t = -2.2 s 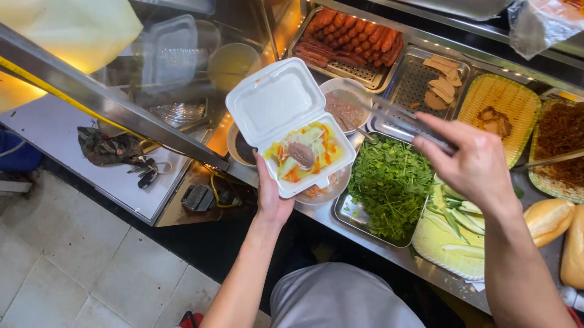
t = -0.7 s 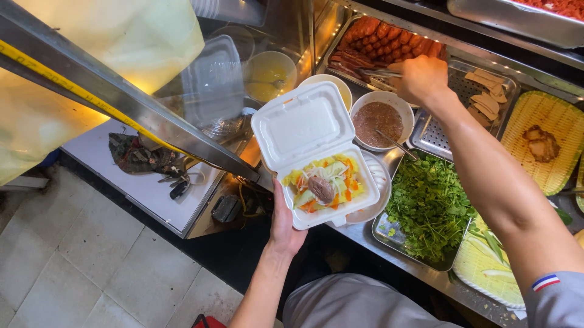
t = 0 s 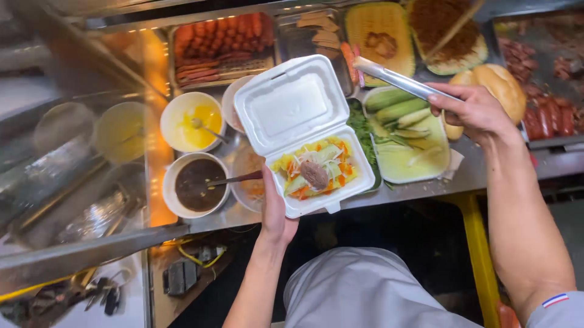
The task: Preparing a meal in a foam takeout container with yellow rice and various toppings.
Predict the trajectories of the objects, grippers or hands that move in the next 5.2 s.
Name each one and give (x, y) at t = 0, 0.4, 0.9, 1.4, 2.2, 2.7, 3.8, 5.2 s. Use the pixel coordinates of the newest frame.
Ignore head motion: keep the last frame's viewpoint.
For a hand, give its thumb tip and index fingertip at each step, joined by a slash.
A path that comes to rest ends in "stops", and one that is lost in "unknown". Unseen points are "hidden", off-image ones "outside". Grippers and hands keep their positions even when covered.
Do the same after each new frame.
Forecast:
white foam takeout container: (306, 141) (388, 133) (385, 131) (407, 122) (407, 122) (407, 122) (407, 122) (392, 114)
metal tongs: (406, 84) (503, 134) (472, 143) (452, 132) (466, 133) stops
red-handled scissors: hidden (492, 155) (492, 155) (492, 155) (462, 143) (483, 181) (434, 186) (476, 168)
red sausage strips: (350, 64) (450, 102) (412, 142) (401, 145) (391, 139) (402, 131) (410, 141) hidden
left hand: (264, 168)/(290, 150) (349, 147)/(368, 143) (364, 145)/(353, 151) (394, 136)/(388, 135) (377, 137)/(373, 135) (385, 131)/(383, 130) (397, 142)/(394, 140) (357, 138)/(369, 132)
right hand: (432, 99)/(423, 89) (532, 155)/(519, 141) (502, 151)/(485, 139) (482, 139)/(464, 125) (475, 151)/(477, 140) (486, 186)/(476, 189) (445, 189)/(428, 198) (475, 179)/(501, 169)

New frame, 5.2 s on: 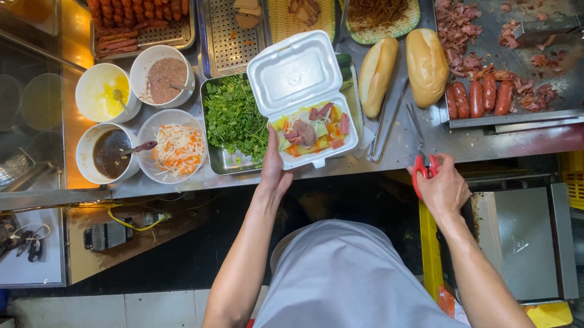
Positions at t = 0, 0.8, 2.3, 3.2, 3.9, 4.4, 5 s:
white foam takeout container: (303, 102) (266, 103) (196, 174) (93, 134) (106, 107) (107, 101) (105, 91)
metal tongs: (388, 120) (409, 123) (218, 141) outside outside outside outside
red-handled scissors: (421, 153) (429, 127) stops
left hand: (269, 128)/(292, 119) (239, 136)/(263, 121) (194, 217)/(218, 198) (92, 173)/(114, 145) (98, 148)/(124, 130) (102, 143)/(126, 124) (103, 132)/(126, 112)
right hand: (411, 167)/(439, 156) (415, 134)/(417, 144) (295, 129)/(282, 109) outside outside outside outside

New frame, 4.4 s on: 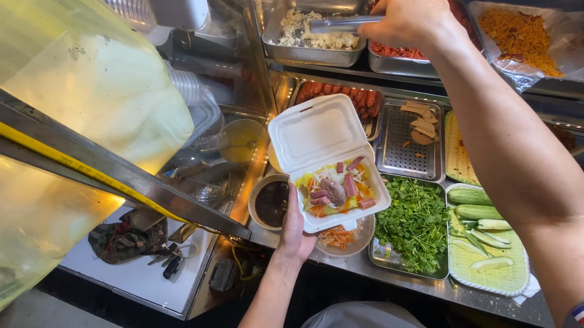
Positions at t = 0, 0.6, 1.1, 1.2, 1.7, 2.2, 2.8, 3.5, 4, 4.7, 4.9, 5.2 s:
white foam takeout container: (327, 162) (320, 151) (330, 154) (331, 154) (335, 158) (335, 160) (358, 163) (360, 165) (378, 182) (403, 200) (400, 199) (398, 214)
metal tongs: (347, 24) (410, 66) (422, 202) (412, 212) (388, 226) (402, 220) (345, 159) (343, 164) (387, 164) (566, 278) outside (503, 303)
portion of shredded chicken: (310, 29) (336, 65) (340, 177) (340, 179) (351, 178) (346, 181) hidden hidden (385, 214) (412, 230) (408, 228) (408, 242)
left hand: (290, 187)/(313, 181) (288, 176)/(309, 168) (291, 180)/(317, 169) (292, 182)/(321, 174) (296, 184)/(324, 174) (298, 185)/(325, 176) (329, 192)/(354, 185) (331, 195)/(353, 186) (365, 209)/(374, 193) (366, 217)/(386, 212) (355, 218)/(379, 225) (356, 234)/(381, 235)
right hand: (363, 32)/(373, 12) (440, 84)/(434, 60) (439, 230)/(442, 200) (433, 238)/(437, 209) (409, 256)/(411, 228) (426, 256)/(433, 222) (364, 191)/(372, 173) (366, 193)/(373, 177) (394, 209)/(411, 191) outside/(576, 324) outside outside/(540, 314)

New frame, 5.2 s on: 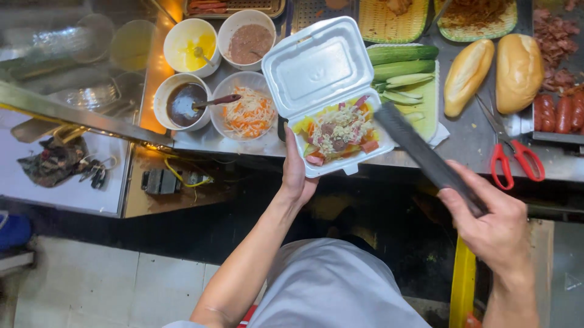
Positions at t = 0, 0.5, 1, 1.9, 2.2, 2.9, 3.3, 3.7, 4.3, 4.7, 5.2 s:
white foam takeout container: (327, 98) (257, 116) (227, 109) (186, 108) (189, 91) (195, 58) (198, 45) (178, 78) (137, 153) (54, 213) (7, 255)
metal tongs: (427, 159) (334, 139) (309, 151) outside outside outside (265, 39) (330, 71) (321, 78) (302, 75) (302, 75)
portion of shredded chicken: (341, 126) (275, 145) (247, 131) (206, 122) (208, 105) (214, 75) hidden hidden hidden hidden hidden
left hand: (287, 129)/(316, 125) (225, 157)/(252, 136) (200, 147)/(232, 126) (165, 150)/(192, 125) (164, 134)/(192, 109) (166, 97)/(197, 80) (172, 88)/(200, 72) (153, 125)/(183, 104) (121, 203)/(147, 181) (46, 262)/(72, 226) outside/(22, 269)
right hand: (452, 188)/(461, 161) (358, 155)/(357, 129) (331, 169)/(324, 140) outside outside outside (296, 46)/(280, 18) (345, 88)/(356, 74) (332, 91)/(334, 79) (117, 121)/(103, 114) (35, 116)/(45, 106)

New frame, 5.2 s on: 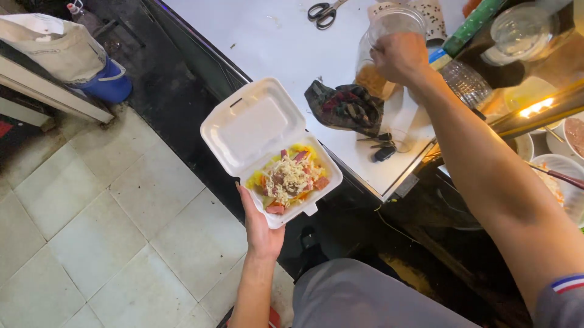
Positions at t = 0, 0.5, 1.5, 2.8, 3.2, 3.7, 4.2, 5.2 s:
white foam takeout container: (270, 151) (270, 142) (322, 111) (329, 117) (392, 162) (443, 166) (444, 161) (483, 177)
sauce ladle with brown handle: (552, 174) (552, 174) (552, 174) (552, 174) (552, 174) outside outside outside
pinch of fried shallots: hidden (371, 97) (348, 110) (337, 145) (398, 195) (449, 195) (456, 186) (521, 200)
left hand: (238, 188)/(259, 167) (234, 174)/(258, 159) (280, 135)/(309, 127) (287, 144)/(312, 134) (346, 179)/(368, 169) (407, 199)/(423, 186) (416, 200)/(427, 183) (445, 216)/(463, 196)
right hand: (372, 58)/(381, 54) (369, 80)/(372, 76) (344, 112)/(339, 103) (423, 53)/(421, 42) (568, 191)/(546, 193) outside outside outside

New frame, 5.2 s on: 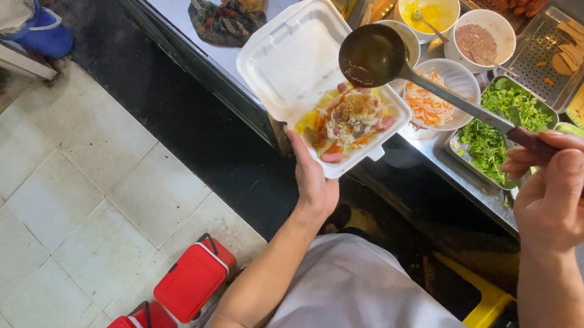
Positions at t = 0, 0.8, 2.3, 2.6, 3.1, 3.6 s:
white foam takeout container: (321, 89) (310, 93) (339, 126) (313, 119) (247, 106) (242, 104)
sauce ladle with brown handle: (456, 100) (471, 87) (422, 90) stops
pinch of fried shallots: (356, 108) (334, 111) hidden hidden hidden hidden
left hand: (288, 131)/(315, 114) (271, 135)/(298, 117) (313, 135)/(334, 124) (297, 122)/(311, 111) (224, 109)/(247, 100) (224, 101)/(241, 99)
right hand: (569, 166)/(541, 155) (531, 126)/(518, 119) (352, 106)/(341, 97) (308, 122)/(311, 96) (229, 105)/(251, 83) (248, 102)/(272, 78)

